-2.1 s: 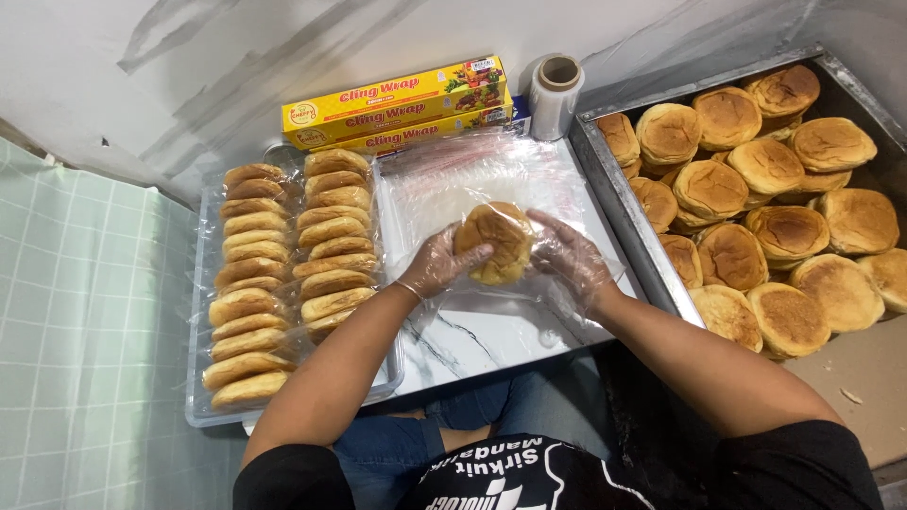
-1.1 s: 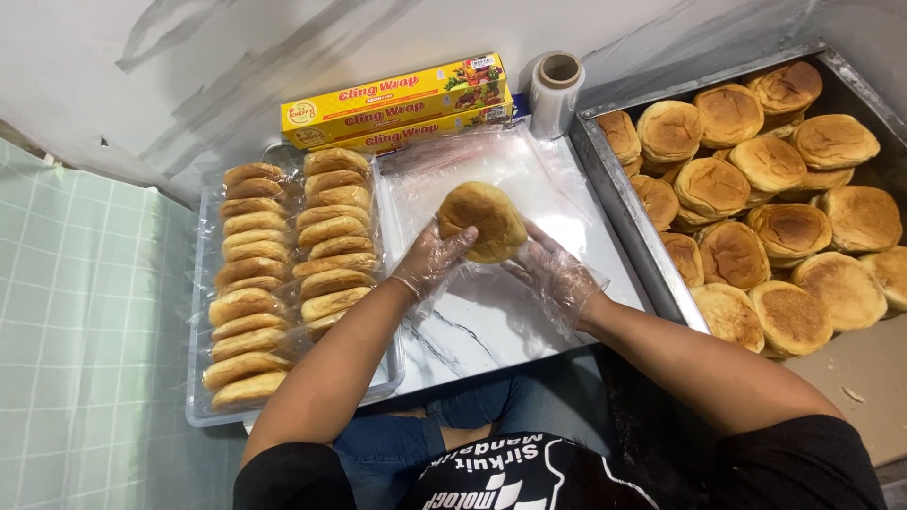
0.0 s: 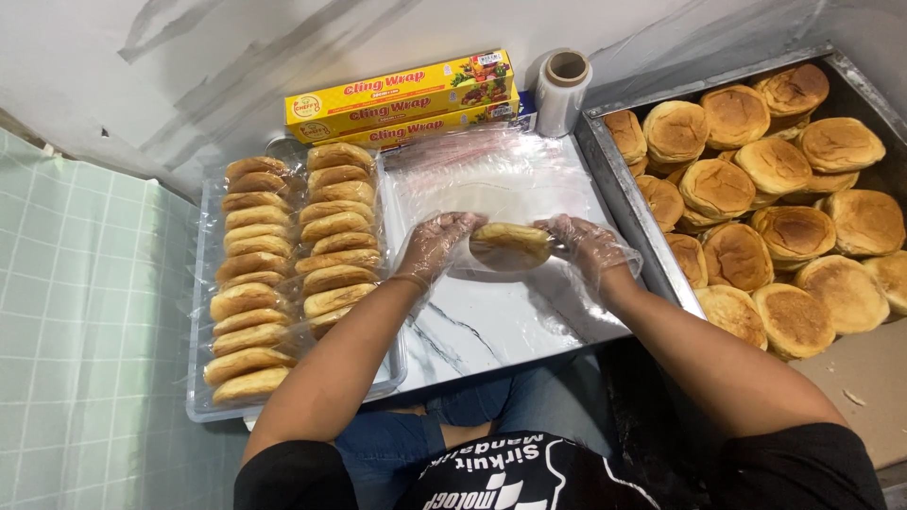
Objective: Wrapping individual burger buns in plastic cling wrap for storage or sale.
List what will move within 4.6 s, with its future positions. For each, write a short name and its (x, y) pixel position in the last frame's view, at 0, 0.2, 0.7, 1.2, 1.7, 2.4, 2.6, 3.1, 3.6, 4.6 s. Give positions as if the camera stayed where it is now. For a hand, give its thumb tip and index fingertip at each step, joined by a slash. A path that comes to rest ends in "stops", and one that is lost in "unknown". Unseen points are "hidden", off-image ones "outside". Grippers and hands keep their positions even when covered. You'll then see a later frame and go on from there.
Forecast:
bun in clear plastic wrapper: (510, 241) (513, 239) (508, 243) (508, 249) (504, 256) (488, 262) (494, 262) (502, 268) (487, 244) (515, 250)
left hand: (474, 213)/(477, 216) (472, 214)/(474, 214) (477, 219)/(475, 226) (464, 214)/(456, 238) (473, 239)/(461, 250) (469, 243)/(457, 250) (479, 235)/(463, 250) (491, 232)/(482, 207) (456, 197)/(466, 211) (490, 222)/(476, 197)
right hand: (543, 212)/(540, 218) (547, 221)/(546, 220) (552, 215)/(548, 223) (555, 221)/(559, 237) (557, 253)/(559, 217) (503, 291)/(501, 255) (523, 286)/(512, 262) (513, 277)/(513, 248) (542, 240)/(540, 234) (556, 229)/(557, 224)

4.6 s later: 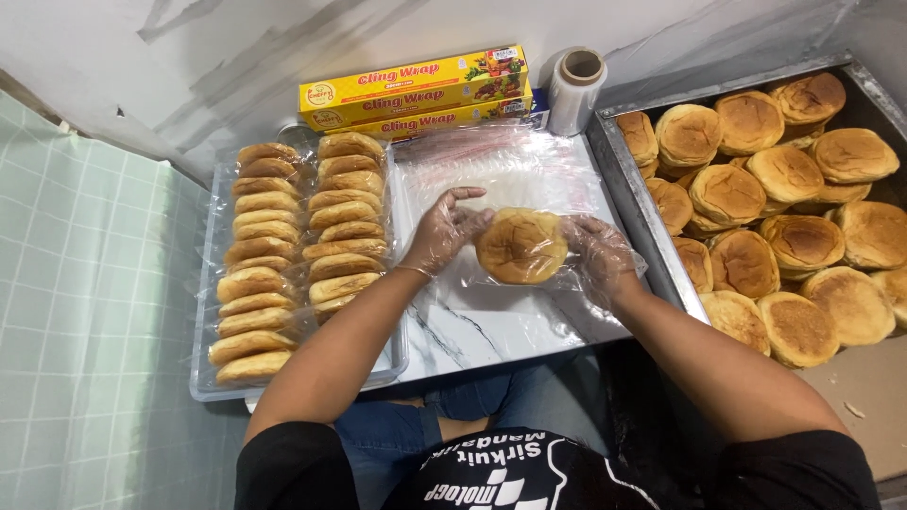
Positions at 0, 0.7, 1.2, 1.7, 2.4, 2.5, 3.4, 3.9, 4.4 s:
bun in clear plastic wrapper: (520, 246) (500, 336) (460, 326) (322, 339) (329, 323) (325, 321) (346, 313) stops
left hand: (497, 217)/(484, 192) (489, 339)/(481, 303) (410, 361)/(377, 322) (323, 393)/(223, 371) (312, 365)/(260, 330) (312, 367)/(277, 330) (340, 360)/(341, 330) (345, 346)/(352, 330) (478, 231)/(472, 228)
right hand: (562, 227)/(563, 222) (557, 239)/(489, 269) (463, 329)/(462, 302) (342, 353)/(339, 324) (353, 321)/(341, 311) (348, 314)/(346, 306) (356, 358)/(359, 354) (457, 275)/(442, 266) (596, 194)/(600, 186)

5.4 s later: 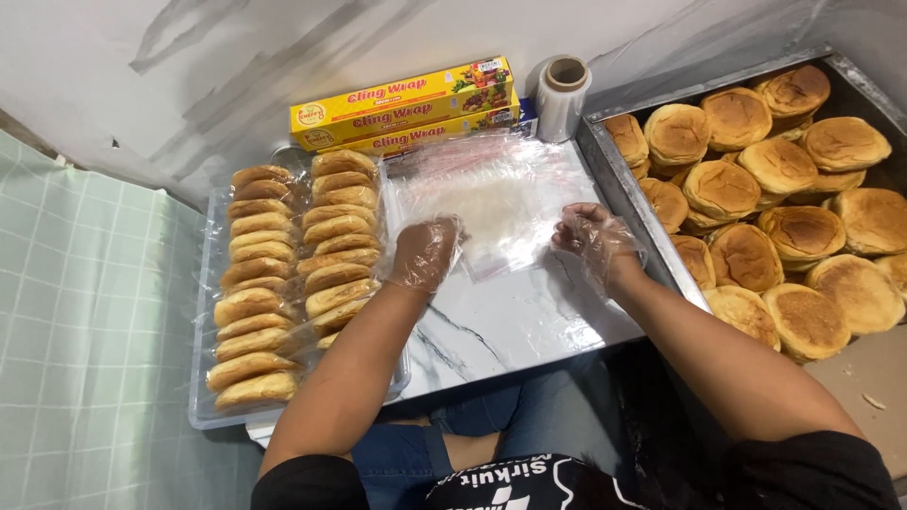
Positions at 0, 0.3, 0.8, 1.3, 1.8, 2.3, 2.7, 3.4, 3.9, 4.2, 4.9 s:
clear plastic wrapper: (499, 220) (500, 237) (503, 241) (516, 251) (517, 266) (513, 270) (510, 272) (503, 276) (503, 293) (510, 300) (511, 306)
left hand: (460, 241)/(454, 243) (487, 265)/(490, 262) (496, 233)/(445, 168) (485, 228)/(484, 224) (501, 253)/(497, 251) (503, 255)/(500, 253) (502, 255)/(494, 254) (497, 258)/(489, 261) (513, 281)/(504, 282) (523, 303)/(519, 297) (538, 322)/(549, 313)
right hand: (562, 217)/(567, 208) (562, 206)/(547, 213) (568, 240)/(569, 191) (556, 230)/(587, 195) (525, 267)/(521, 261) (517, 269)/(518, 249) (517, 275)/(521, 278) (512, 293)/(503, 271) (509, 316)/(507, 296) (511, 321)/(518, 286) (509, 290)/(499, 241)

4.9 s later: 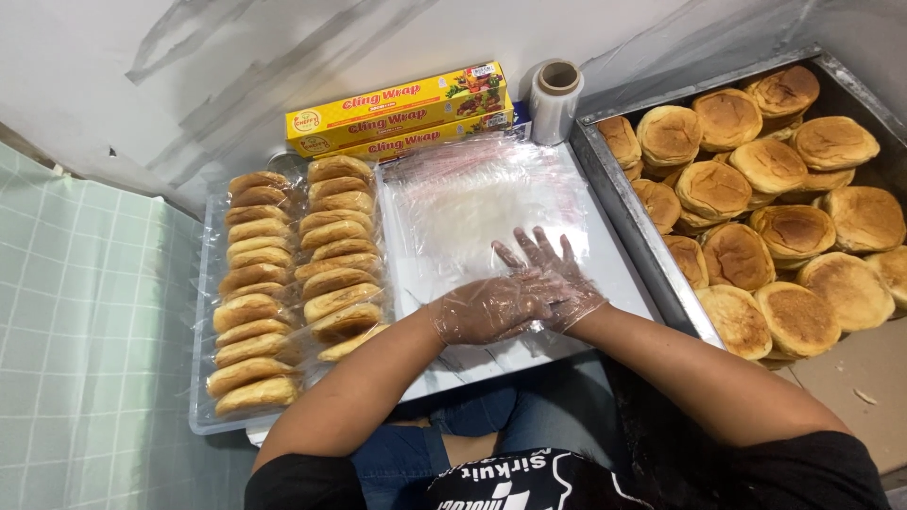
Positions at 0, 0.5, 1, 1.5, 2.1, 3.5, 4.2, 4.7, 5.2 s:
golden burger bun: (713, 188) (713, 188) (713, 188) (713, 188) (711, 191) (591, 198) (539, 240) (533, 244) (541, 277)
clear plastic wrapper: (510, 305) (518, 300) (515, 290) (510, 270) (523, 262) (536, 268) (527, 274) (524, 277) (516, 262)
left hand: (537, 320)/(548, 310) (545, 336)/(557, 325) (531, 288)/(538, 275) (477, 249)/(481, 246) (471, 244)/(471, 229) (493, 246)/(503, 235) (485, 243)/(494, 221) (476, 237)/(488, 219) (471, 238)/(482, 227)
right hand: (508, 289)/(497, 239) (515, 293)/(514, 238) (513, 283)/(500, 247) (511, 296)/(492, 276) (719, 184)/(752, 181) (612, 213)/(632, 176) (558, 244)/(565, 218) (558, 247)/(561, 216) (548, 258)/(537, 219)

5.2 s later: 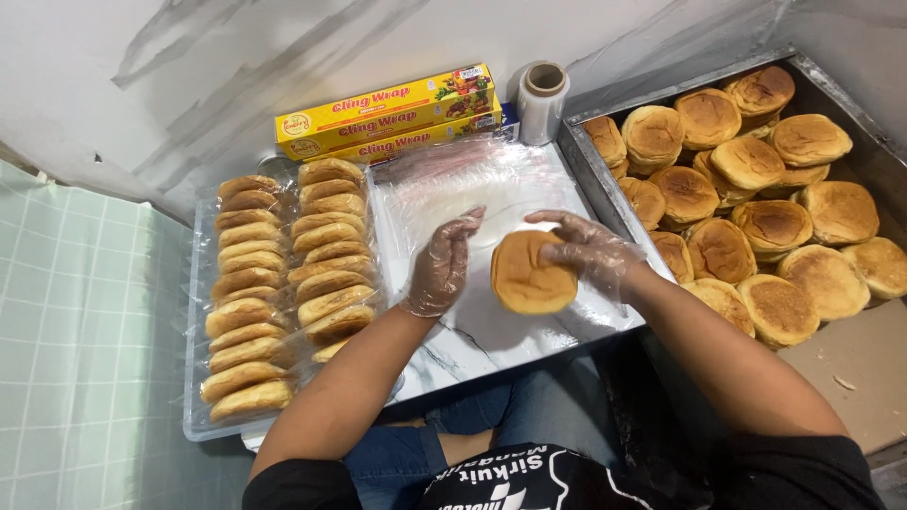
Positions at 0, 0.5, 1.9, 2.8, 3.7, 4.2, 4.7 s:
golden burger bun: (534, 272) (530, 297) (534, 332) (525, 240) (521, 229) (512, 224) (522, 213)
clear plastic wrapper: (510, 258) (517, 267) (531, 275) (523, 244) (515, 234) (503, 222) (516, 207)
left hand: (466, 235)/(476, 224) (496, 254)/(498, 245) (496, 259)/(513, 249) (485, 261)/(506, 221) (490, 241)/(460, 196) (465, 225)/(434, 191) (486, 243)/(442, 195)
right hand: (541, 253)/(530, 215) (533, 276)/(514, 238) (530, 319)/(516, 260) (543, 229)/(537, 214) (534, 234)/(539, 214) (535, 244)/(531, 205) (531, 242)/(528, 210)

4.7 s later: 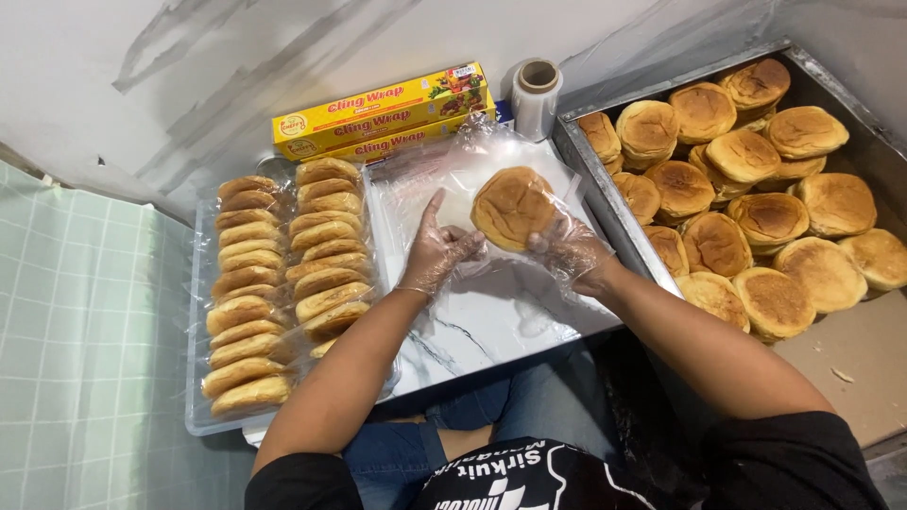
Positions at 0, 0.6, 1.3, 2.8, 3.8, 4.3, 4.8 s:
golden burger bun: (514, 208) (521, 205) (511, 228) (489, 240) (491, 223) (501, 249) (509, 239)
clear plastic wrapper: (510, 203) (512, 203) (519, 235) (506, 243) (492, 224) (501, 245) (508, 236)
left hand: (481, 239)/(438, 192) (443, 215)/(415, 181) (471, 217)/(476, 205) (487, 244)/(476, 211) (472, 223)/(457, 204) (472, 220)/(473, 213) (470, 218)/(472, 217)
right hand: (525, 237)/(522, 205) (531, 237)/(535, 196) (534, 244)/(528, 207) (526, 243)/(530, 221) (534, 213)/(520, 201) (529, 217)/(520, 212) (543, 197)/(542, 198)

